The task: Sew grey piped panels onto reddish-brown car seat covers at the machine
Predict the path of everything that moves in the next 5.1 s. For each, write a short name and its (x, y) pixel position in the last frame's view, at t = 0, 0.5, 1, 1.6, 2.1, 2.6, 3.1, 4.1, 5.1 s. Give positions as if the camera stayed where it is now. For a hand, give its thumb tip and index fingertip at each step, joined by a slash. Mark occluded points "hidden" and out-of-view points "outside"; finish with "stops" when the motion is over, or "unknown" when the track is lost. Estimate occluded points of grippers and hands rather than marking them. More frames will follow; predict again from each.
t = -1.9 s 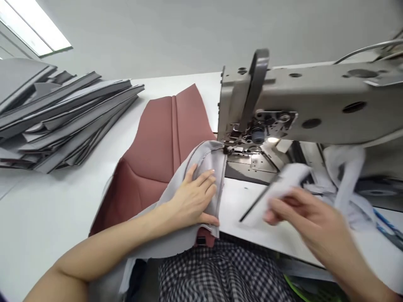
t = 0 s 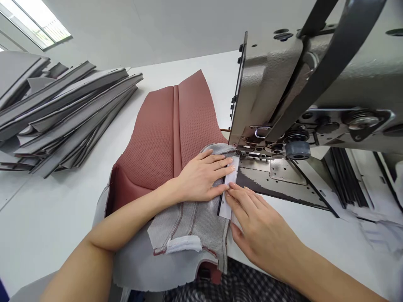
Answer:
reddish-brown seat cover with grey backing: (173, 176) (173, 174) (175, 176) (180, 172) (181, 170) (183, 159) (186, 141) (178, 145) outside
white strip with black edge: (229, 186) (228, 184) (232, 181) (233, 172) (234, 169) (235, 164) (233, 158) hidden hidden
left hand: (230, 187)/(235, 170) (230, 182)/(236, 168) (232, 181)/(236, 169) (226, 178)/(232, 175) (226, 197)/(233, 190) (225, 183)/(232, 179) (228, 164)/(234, 160) (186, 235)/(207, 233) unknown
right hand: (232, 218)/(223, 195) (240, 204)/(224, 196) (246, 199)/(228, 193) (243, 188)/(231, 183) (245, 211)/(230, 202) (242, 197)/(230, 190) (245, 186)/(233, 178) (244, 189)/(233, 178) (75, 233)/(80, 208)

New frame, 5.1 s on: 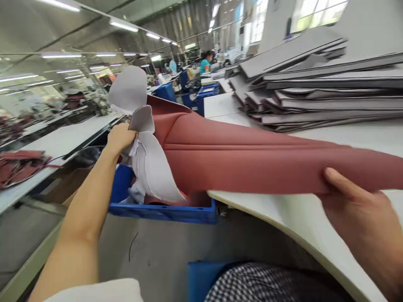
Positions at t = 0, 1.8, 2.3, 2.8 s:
reddish-brown seat cover with grey backing: (214, 155) (191, 164) hidden hidden
grey piped panel: hidden (340, 71) (385, 51) outside
left hand: (137, 134)/(134, 133) (347, 79)/(343, 71) outside/(391, 55) (343, 164)/(327, 167)

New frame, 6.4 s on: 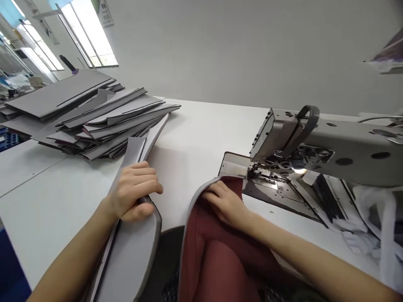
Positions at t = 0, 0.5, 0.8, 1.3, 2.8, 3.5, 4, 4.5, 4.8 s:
grey piped panel: (129, 206) (188, 181) (187, 192) (190, 183) (208, 166) (212, 161) stops
reddish-brown seat cover section: (220, 252) (225, 244) (227, 240) (224, 226) (230, 213) (233, 205) (232, 213) (243, 218) (243, 220)
left hand: (154, 208)/(160, 197) (241, 197)/(226, 183) (235, 181)/(223, 176) (233, 171)/(220, 169) (239, 187)/(248, 183) (241, 185)/(250, 184) (241, 187)/(249, 184) (249, 181)/(254, 180) (249, 181)/(254, 179)

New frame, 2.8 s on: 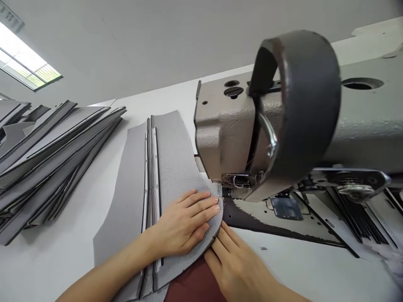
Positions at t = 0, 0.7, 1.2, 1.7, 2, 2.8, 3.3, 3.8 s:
grey piped panel: (154, 206) (156, 198) (156, 198) (161, 193) (161, 193) (160, 189) (160, 186) (162, 185)
reddish-brown seat cover section: (196, 285) (196, 274) (200, 285) (216, 293) (218, 296) outside outside (213, 298)
left hand: (206, 226)/(220, 210) (207, 223)/(222, 212) (209, 222)/(223, 210) (219, 208)/(228, 198) (220, 207)/(229, 196) (202, 241)/(218, 219) (212, 224)/(218, 215) (205, 232)/(214, 219)
right hand: (206, 256)/(198, 238) (209, 248)/(198, 234) (215, 253)/(199, 234) (238, 235)/(214, 231) (239, 233)/(217, 231) (237, 290)/(218, 265) (235, 256)/(220, 239) (239, 281)/(219, 253)

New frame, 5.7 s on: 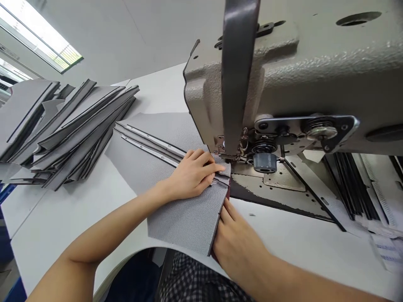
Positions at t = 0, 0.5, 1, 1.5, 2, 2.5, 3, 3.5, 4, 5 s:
grey piped panel: (173, 164) (170, 166) (167, 156) (170, 155) (167, 154) (171, 150) (168, 149) (169, 142) (168, 141) (169, 132)
reddish-brown seat cover section: (227, 195) (227, 205) (228, 192) (227, 197) (227, 196) (229, 212) (232, 202) (220, 194) hidden hidden
left hand: (212, 174)/(223, 173) (215, 184)/(225, 187) (216, 171)/(225, 172) (216, 172)/(226, 169) (214, 174)/(226, 174) (217, 176)/(226, 174) (217, 169)/(227, 168) (199, 199)/(214, 186) (209, 193)/(222, 187) (215, 182)/(225, 183)
right hand: (204, 238)/(206, 231) (208, 245)/(204, 234) (218, 222)/(210, 216) (203, 244)/(200, 221) (226, 222)/(218, 225) (247, 178)/(230, 168) (246, 177)/(234, 174) (214, 233)/(210, 219) (202, 237)/(208, 204) (197, 209)/(206, 186)

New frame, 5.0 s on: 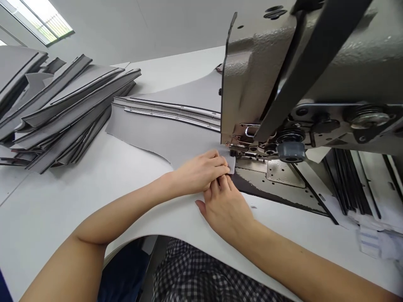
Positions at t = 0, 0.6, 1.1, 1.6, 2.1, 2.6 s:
grey piped panel: (176, 120) (178, 110) (180, 109) (178, 108) (150, 156) (132, 216)
left hand: (220, 174)/(229, 176) (218, 153)/(224, 161) (213, 153)/(229, 159) (208, 103)/(214, 100) (181, 139)/(177, 127) (168, 150)/(168, 143)
right hand: (198, 199)/(209, 178) (197, 178)/(210, 158) (198, 181)/(198, 181) (183, 216)/(183, 217) (193, 217)/(166, 217) (188, 192)/(185, 163)

